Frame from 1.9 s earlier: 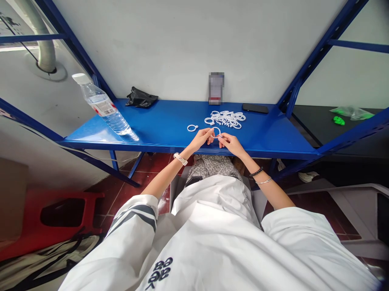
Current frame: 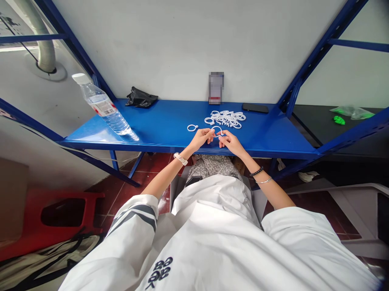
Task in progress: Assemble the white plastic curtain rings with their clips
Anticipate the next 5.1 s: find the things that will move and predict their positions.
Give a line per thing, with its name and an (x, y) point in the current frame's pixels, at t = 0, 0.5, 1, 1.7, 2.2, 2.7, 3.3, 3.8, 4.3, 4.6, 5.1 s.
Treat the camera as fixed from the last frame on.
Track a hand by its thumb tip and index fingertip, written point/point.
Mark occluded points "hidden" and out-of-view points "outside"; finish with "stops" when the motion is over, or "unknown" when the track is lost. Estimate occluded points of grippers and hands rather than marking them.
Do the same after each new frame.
left hand: (217, 129)/(215, 138) (218, 131)/(218, 137) (220, 137)/(221, 137) (219, 133)/(219, 137) (219, 132)/(219, 138) (218, 131)/(220, 133) (221, 134)/(221, 134) (219, 135)/(222, 133) (220, 136)/(219, 132) (220, 133)/(220, 133) (219, 132)/(221, 130)
right hand: (218, 137)/(216, 136) (219, 136)/(216, 141) (220, 135)/(217, 142) (219, 136)/(218, 143) (218, 139)/(217, 142) (216, 141)/(222, 143) (216, 142)/(220, 143) (216, 140)/(215, 143) stops

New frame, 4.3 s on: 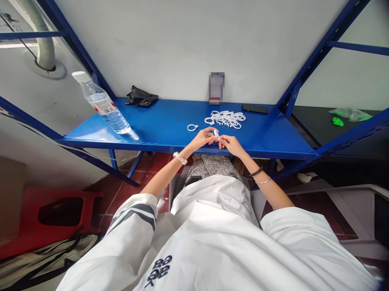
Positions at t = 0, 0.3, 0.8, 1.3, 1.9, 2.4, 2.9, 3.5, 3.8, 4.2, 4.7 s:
left hand: (220, 136)/(219, 132) (220, 133)/(220, 133) (219, 131)/(221, 129) (220, 133)/(221, 131) (219, 134)/(221, 131) (219, 134)/(221, 128) (218, 131)/(222, 132) (217, 130)/(221, 134) (217, 131)/(221, 135) (215, 127)/(221, 132) (219, 133)/(221, 129)

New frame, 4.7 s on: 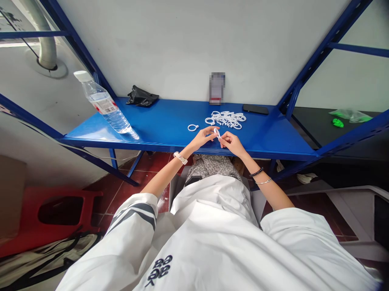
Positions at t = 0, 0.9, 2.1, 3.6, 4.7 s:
left hand: (219, 133)/(221, 129) (218, 134)/(218, 129) (221, 142)/(221, 129) stops

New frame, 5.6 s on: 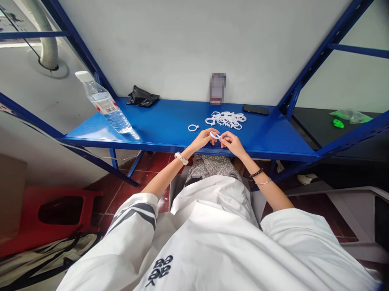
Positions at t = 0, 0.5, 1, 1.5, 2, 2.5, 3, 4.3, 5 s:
left hand: (219, 132)/(219, 135) (221, 136)/(220, 136) (218, 130)/(213, 143) (217, 127)/(210, 140) (217, 127)/(213, 139) (218, 129)/(218, 136) stops

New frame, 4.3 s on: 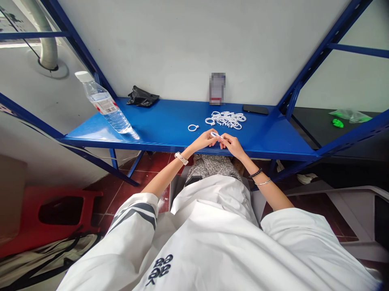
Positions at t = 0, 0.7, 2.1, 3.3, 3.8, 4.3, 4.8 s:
left hand: (221, 137)/(218, 138) (222, 138)/(221, 136) (222, 135)/(217, 140) (218, 128)/(214, 145) (220, 132)/(215, 143) (223, 141)/(218, 141) (223, 141)/(219, 140)

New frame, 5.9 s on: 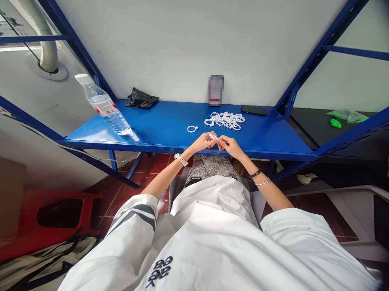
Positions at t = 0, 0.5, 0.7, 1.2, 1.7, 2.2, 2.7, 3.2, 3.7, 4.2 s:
left hand: (221, 139)/(217, 142) (222, 140)/(217, 142) (222, 141)/(217, 143) (222, 141)/(217, 142) (222, 140)/(216, 139) (221, 136)/(215, 140) (218, 131)/(212, 145) (217, 129)/(212, 144) (219, 131)/(212, 144) (222, 142)/(217, 142)
right hand: (218, 140)/(218, 145) (217, 141)/(219, 147) (217, 140)/(220, 148) (218, 140)/(221, 148) (218, 140)/(222, 148) (217, 140)/(218, 144) (218, 139)/(220, 145) (218, 141)/(216, 136) (218, 139)/(216, 140) (219, 138)/(216, 142)

